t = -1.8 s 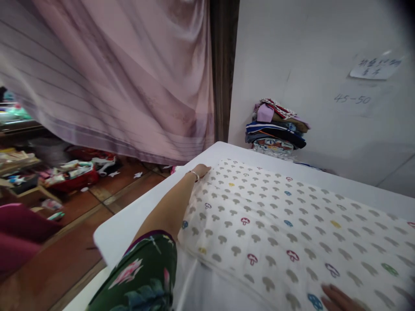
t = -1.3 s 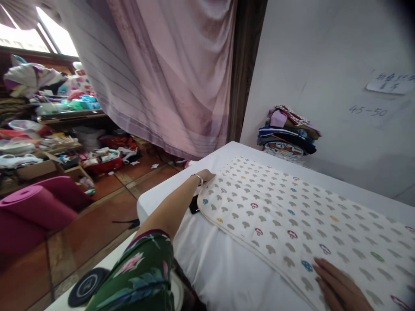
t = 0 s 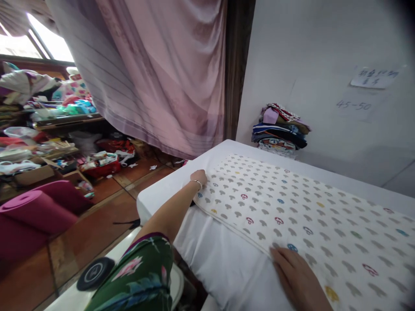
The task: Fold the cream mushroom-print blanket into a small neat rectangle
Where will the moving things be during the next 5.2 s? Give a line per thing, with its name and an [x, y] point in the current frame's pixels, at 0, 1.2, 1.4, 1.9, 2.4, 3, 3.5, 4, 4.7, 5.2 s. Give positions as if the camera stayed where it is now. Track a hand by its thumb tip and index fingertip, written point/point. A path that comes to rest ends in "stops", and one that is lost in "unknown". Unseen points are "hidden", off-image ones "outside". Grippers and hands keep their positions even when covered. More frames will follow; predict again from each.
cream mushroom-print blanket: [302, 216] [307, 220] [306, 218] [311, 221] [309, 220] [312, 222] [297, 211] [307, 213] [304, 210] [301, 208]
left hand: [207, 177]/[204, 175] [212, 216]/[213, 219] [210, 216]/[212, 218] [230, 226]/[231, 228] [208, 206]/[211, 208] [196, 200]/[201, 202] [252, 244]/[257, 240] [297, 276]/[299, 278] [296, 276]/[297, 270] [300, 282]/[299, 275]
right hand: [277, 266]/[270, 252] [269, 252]/[264, 250] [267, 255]/[263, 253] [265, 259]/[259, 258] [265, 261]/[259, 260] [262, 264]/[257, 264] outside/[313, 308] outside unknown

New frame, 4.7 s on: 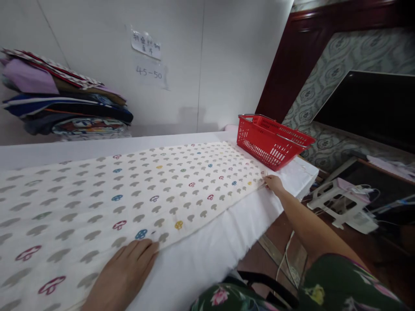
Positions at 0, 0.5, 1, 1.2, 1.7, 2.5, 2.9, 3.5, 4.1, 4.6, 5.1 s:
cream mushroom-print blanket: [143, 190] [141, 189] [145, 191] [146, 192] [149, 197] stops
left hand: [153, 257]/[157, 247] [157, 258]/[159, 249] [177, 238]/[177, 240] [177, 235]/[177, 240] [164, 215]/[165, 215] [148, 184]/[143, 178] [131, 175]/[124, 171] [119, 163]/[109, 160] [133, 162]/[127, 158] [137, 178]/[134, 171] [140, 209]/[138, 196]
right hand: [264, 178]/[263, 180] [265, 178]/[269, 180] [266, 171]/[267, 172] [268, 174]/[269, 174] [251, 173]/[250, 171] [208, 174]/[206, 169] [198, 169]/[197, 165] [185, 158]/[186, 155] [170, 158]/[171, 154] [177, 166]/[176, 161] [203, 175]/[202, 169]

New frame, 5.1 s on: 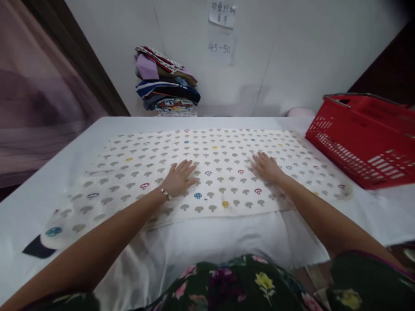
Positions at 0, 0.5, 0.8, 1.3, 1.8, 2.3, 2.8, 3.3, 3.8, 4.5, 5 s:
left hand: [198, 179]/[197, 168] [219, 217]/[220, 214] [219, 208]/[219, 208] [216, 215]/[218, 215] [218, 218]/[222, 216] [226, 216]/[229, 213] [243, 209]/[250, 206] [248, 205]/[251, 208] [248, 206]/[252, 207] [251, 207]/[254, 206] [258, 210]/[257, 212]
right hand: [254, 165]/[253, 157] [281, 212]/[274, 207] [282, 204]/[274, 200] [281, 206]/[272, 202] [288, 210]/[277, 205] [291, 206]/[281, 203] [294, 204]/[284, 200] [292, 206]/[284, 202] [301, 205]/[291, 201] [292, 206]/[285, 200] [292, 207]/[283, 204]

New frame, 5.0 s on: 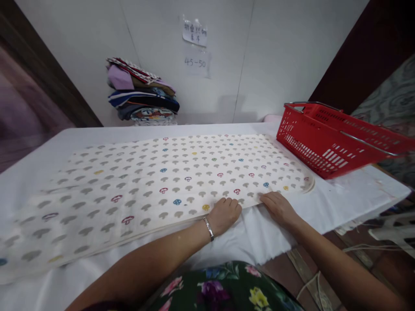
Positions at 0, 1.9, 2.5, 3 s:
cream mushroom-print blanket: [183, 175] [183, 184] stops
left hand: [236, 210]/[236, 211] [193, 224]/[193, 226] [187, 226]/[187, 227] [157, 237]/[159, 234]

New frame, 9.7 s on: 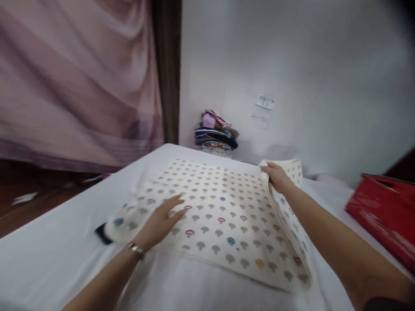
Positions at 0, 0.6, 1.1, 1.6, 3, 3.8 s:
cream mushroom-print blanket: [227, 210] [206, 201] [191, 204] [193, 202] [195, 202] [198, 202]
left hand: [185, 210]/[185, 203] [123, 224]/[139, 219] [86, 244]/[89, 239] [106, 238]/[104, 241] [107, 235]/[106, 221] [112, 225]/[111, 229]
right hand: [260, 168]/[261, 167] [141, 208]/[144, 207] [120, 215]/[123, 213] [113, 224]/[113, 223] [115, 230]/[110, 229] [118, 226]/[115, 225]

